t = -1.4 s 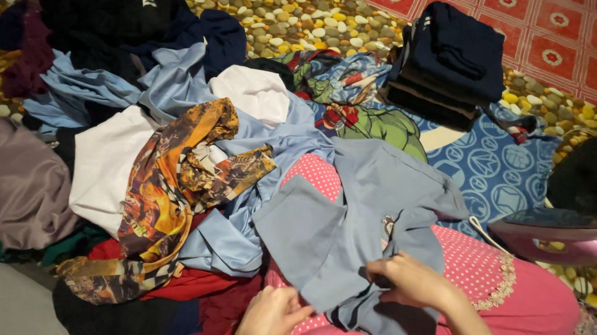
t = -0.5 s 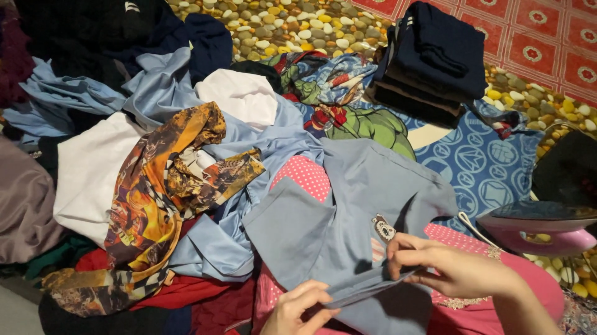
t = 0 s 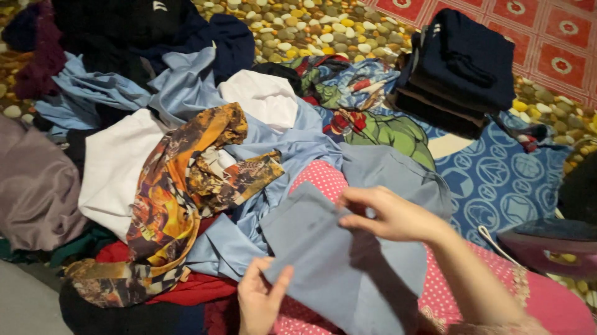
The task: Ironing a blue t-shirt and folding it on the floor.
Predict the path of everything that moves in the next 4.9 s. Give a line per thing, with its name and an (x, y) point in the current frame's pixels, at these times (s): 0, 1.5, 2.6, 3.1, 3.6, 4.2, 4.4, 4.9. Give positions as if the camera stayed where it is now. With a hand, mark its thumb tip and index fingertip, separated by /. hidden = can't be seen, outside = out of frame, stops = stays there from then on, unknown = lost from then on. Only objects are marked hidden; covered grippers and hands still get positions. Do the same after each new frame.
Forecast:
gray-blue t-shirt: (359, 242) (353, 243) (357, 226) (351, 216) (349, 216) (347, 177) (388, 164) (450, 174)
left hand: (289, 273)/(276, 266) (303, 207)/(286, 191) (291, 213)/(272, 211) unknown
right hand: (342, 227)/(345, 213) (327, 198)/(334, 176) (446, 188)/(437, 182) (331, 157)/(330, 158) (333, 165)/(331, 164) outside outside outside

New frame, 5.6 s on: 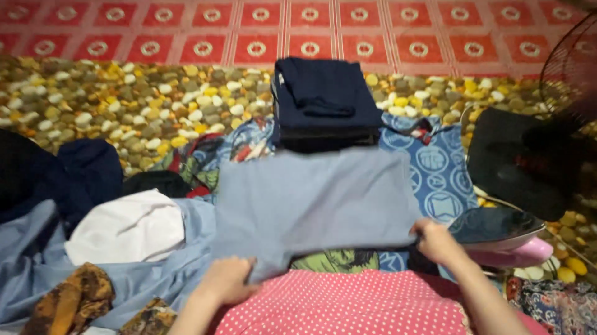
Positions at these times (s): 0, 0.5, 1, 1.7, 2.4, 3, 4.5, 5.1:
gray-blue t-shirt: (310, 205) (309, 218) (312, 195) (301, 201) stops
pink and white iron: (497, 237) (497, 237) (497, 237) (497, 237) (497, 237) (476, 226) (312, 155) (332, 197)
left hand: (254, 276)/(253, 251) (257, 166)/(255, 159) (251, 140)/(239, 145) (321, 205)/(313, 177) (334, 245)/(332, 214) (354, 272)/(357, 237) (300, 247)/(267, 199) (297, 249)/(265, 200)
right hand: (425, 239)/(414, 231) (396, 174)/(406, 157) (406, 139)/(416, 142) (335, 216)/(349, 186) (374, 253)/(387, 224) (474, 247)/(491, 244) (307, 161)/(328, 151) (328, 222)/(343, 209)

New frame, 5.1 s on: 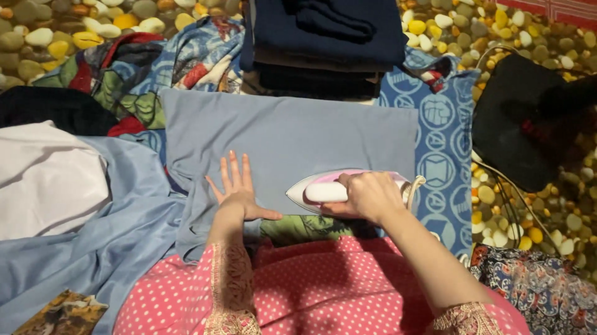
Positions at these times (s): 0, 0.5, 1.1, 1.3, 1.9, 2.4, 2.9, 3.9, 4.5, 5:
pink and white iron: (347, 194) (388, 137) (400, 154) (412, 177) (417, 186) (416, 180) (424, 159) (435, 148) stops
right hand: (327, 206)/(345, 187) (368, 129)/(401, 123) (379, 152)/(406, 137) (389, 192)/(406, 173) (396, 208)/(408, 185) (391, 196)/(410, 178) (403, 145)/(438, 149) (423, 124)/(457, 138) stops

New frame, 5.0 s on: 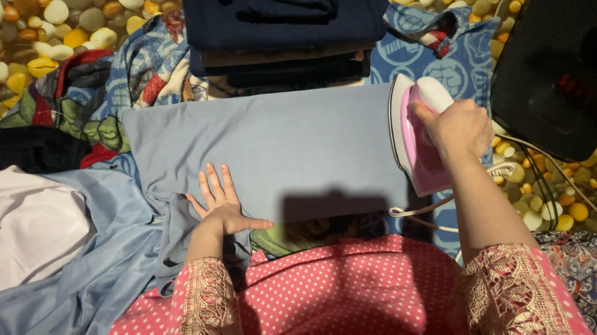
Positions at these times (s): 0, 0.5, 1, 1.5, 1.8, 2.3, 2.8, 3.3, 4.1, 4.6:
pink and white iron: (427, 134) (427, 133) (427, 134) (428, 134) (428, 136) (414, 157) (415, 151) (428, 135) (422, 182) (372, 180)
left hand: (272, 229)/(219, 165) (273, 229)/(219, 165) (272, 230)/(219, 165) (272, 230)/(219, 166) (272, 229)/(218, 165) (269, 225)/(221, 165) (269, 226)/(222, 165) (269, 225)/(222, 165) (269, 225)/(222, 162) (272, 211)/(222, 161)
right hand: (412, 109)/(455, 117) (412, 109)/(455, 117) (413, 109)/(455, 117) (413, 109)/(455, 119) (412, 110)/(452, 119) (391, 157)/(425, 145) (394, 143)/(434, 138) (414, 109)/(457, 118) (403, 203)/(420, 180) (362, 207)/(372, 179)

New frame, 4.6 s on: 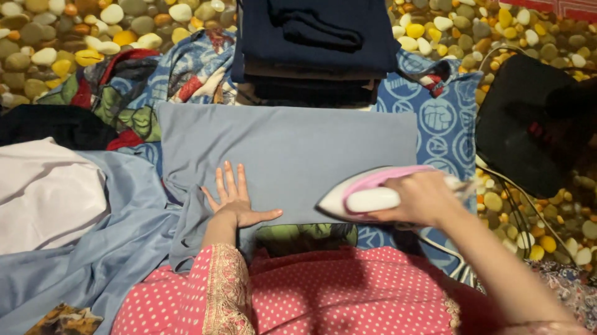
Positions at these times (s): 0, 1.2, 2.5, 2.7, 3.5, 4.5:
pink and white iron: (384, 195) (379, 193) (421, 155) (433, 144) (435, 193) (267, 167)
left hand: (281, 217)/(237, 164) (282, 222)/(241, 166) (285, 217)/(241, 163) (284, 219)/(241, 163) (286, 217)/(244, 161) (198, 149)/(191, 124)
right hand: (374, 220)/(383, 195) (356, 210)/(383, 190) (401, 154)/(435, 141) (415, 133)/(451, 130) (425, 215)/(437, 194) (238, 184)/(267, 166)

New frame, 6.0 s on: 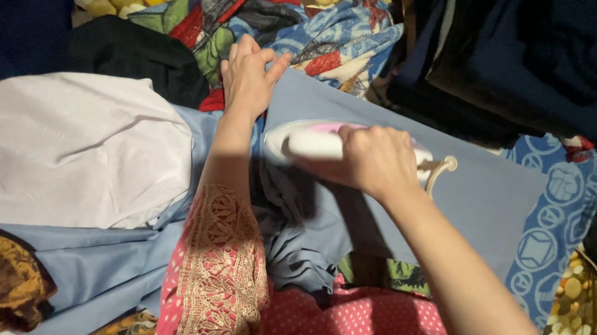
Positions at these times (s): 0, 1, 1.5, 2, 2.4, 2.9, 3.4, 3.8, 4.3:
gray-blue t-shirt: (378, 191) (378, 191) (382, 198) (384, 201) (383, 198) (376, 200) (401, 223) stops
pink and white iron: (343, 154) (344, 180) (345, 179) (346, 177) (347, 179) (332, 185) (339, 190) (345, 201) (348, 209)
left hand: (290, 58)/(274, 67) (243, 121)/(242, 120) (282, 110)/(281, 106) (274, 109)/(256, 91) (286, 80)/(274, 82) (281, 82)/(268, 85) (270, 201)/(261, 193) (259, 207)/(254, 205) (262, 211)/(259, 210)
right hand: (308, 166)/(341, 138) (318, 202)/(343, 173) (318, 199)/(344, 172) (311, 195)/(343, 173) (321, 207)/(346, 178) (303, 218)/(318, 181) (300, 187)/(342, 167) (303, 210)/(345, 190) (302, 233)/(340, 201)

